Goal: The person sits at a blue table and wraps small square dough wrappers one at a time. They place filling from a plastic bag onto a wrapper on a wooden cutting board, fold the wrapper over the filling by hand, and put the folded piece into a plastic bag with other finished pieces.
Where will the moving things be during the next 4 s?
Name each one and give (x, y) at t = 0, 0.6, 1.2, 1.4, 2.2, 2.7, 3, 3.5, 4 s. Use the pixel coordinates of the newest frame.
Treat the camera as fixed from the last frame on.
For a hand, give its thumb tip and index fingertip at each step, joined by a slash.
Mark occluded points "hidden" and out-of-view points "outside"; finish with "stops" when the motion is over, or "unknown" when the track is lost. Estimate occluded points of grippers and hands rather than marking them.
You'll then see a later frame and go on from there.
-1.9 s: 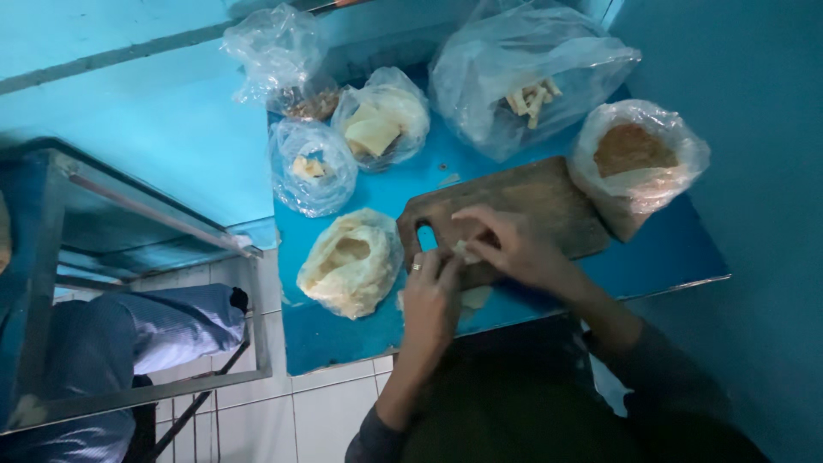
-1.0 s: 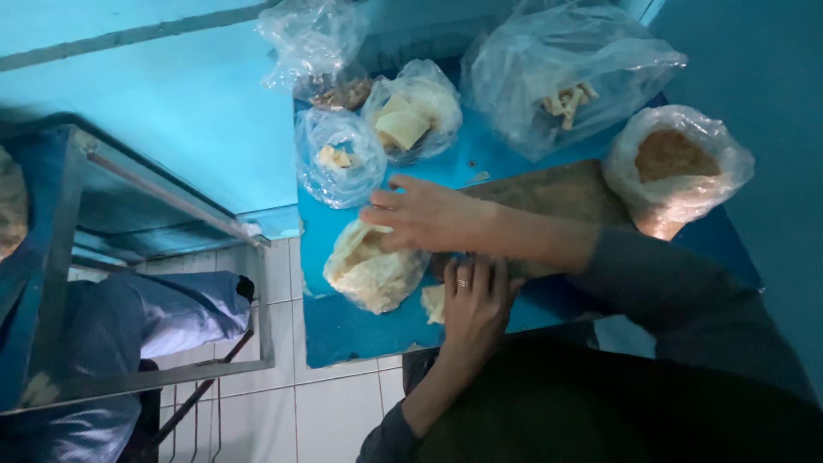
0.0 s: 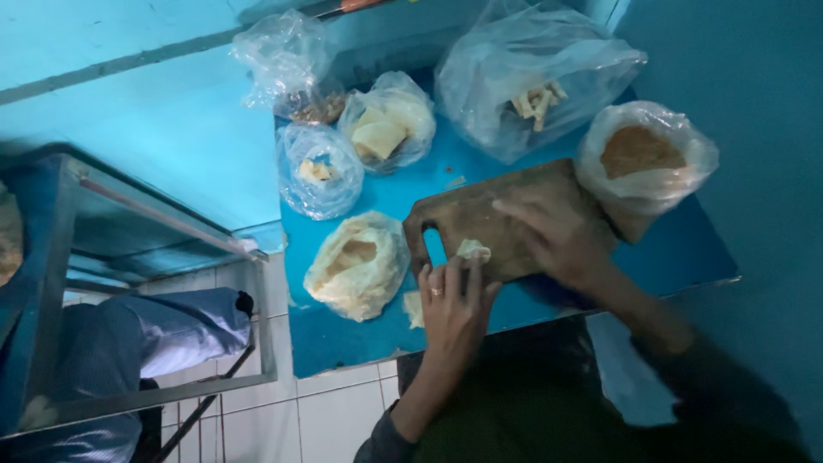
left hand: (497, 286)/(476, 254) (461, 282)/(463, 258) (468, 282)/(468, 265) (469, 276)/(471, 263) (472, 295)/(474, 265) (470, 282)/(472, 267) (472, 273)/(470, 266) (466, 278)/(464, 258) (439, 268)/(427, 245)
right hand: (520, 231)/(501, 202) (489, 272)/(481, 245) (494, 270)/(486, 250) (491, 261)/(487, 246) (498, 280)/(490, 264) (489, 268)/(483, 244) (491, 274)/(487, 257) (487, 268)/(486, 257) (465, 249)/(460, 208)

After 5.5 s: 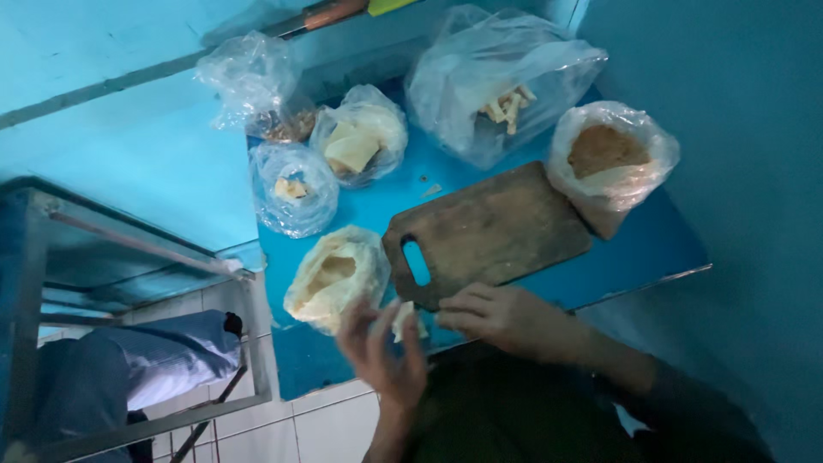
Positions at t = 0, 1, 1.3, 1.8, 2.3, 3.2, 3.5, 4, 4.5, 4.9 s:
small pale dough wrapper: hidden (483, 265) (445, 274) (451, 239) (547, 205) (475, 275) (479, 269) (473, 283) (456, 260) (445, 251)
left hand: (407, 315)/(392, 301) (409, 325)/(398, 317) (411, 327)/(402, 320) (433, 322)/(426, 308) (451, 294)/(445, 282) (470, 283)/(444, 239) (467, 277)/(456, 244) (467, 282)/(462, 240) (439, 269)/(426, 224) (424, 249)/(405, 203)
right hand: (472, 328)/(445, 315) (496, 267)/(480, 255) (461, 288)/(448, 270) (468, 227)/(453, 198) (545, 216)/(547, 171) (488, 265)/(485, 230) (498, 245)/(490, 216) (490, 266)/(483, 211) (487, 248)/(469, 200) (482, 260)/(463, 210)

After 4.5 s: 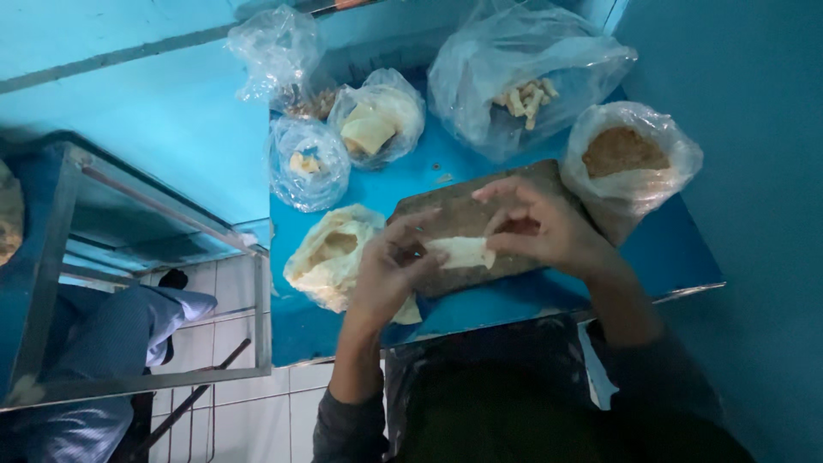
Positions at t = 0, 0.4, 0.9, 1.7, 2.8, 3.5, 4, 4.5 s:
small pale dough wrapper: (460, 252) (450, 241) (461, 259) (480, 241) (493, 263) (488, 254) (482, 257) (475, 252)
left hand: (443, 260)/(436, 214) (430, 238)/(416, 191) (459, 245)/(458, 190) (462, 238)/(462, 195) (470, 285)/(474, 259) (470, 293)/(477, 266) (466, 294)/(473, 265) (455, 286)/(469, 255)
right hand: (493, 244)/(481, 195) (487, 256)/(474, 204) (476, 254)/(459, 179) (497, 236)/(482, 216) (378, 238)/(359, 239) (424, 220)/(420, 225) (494, 248)/(465, 237) (628, 142)/(631, 103)

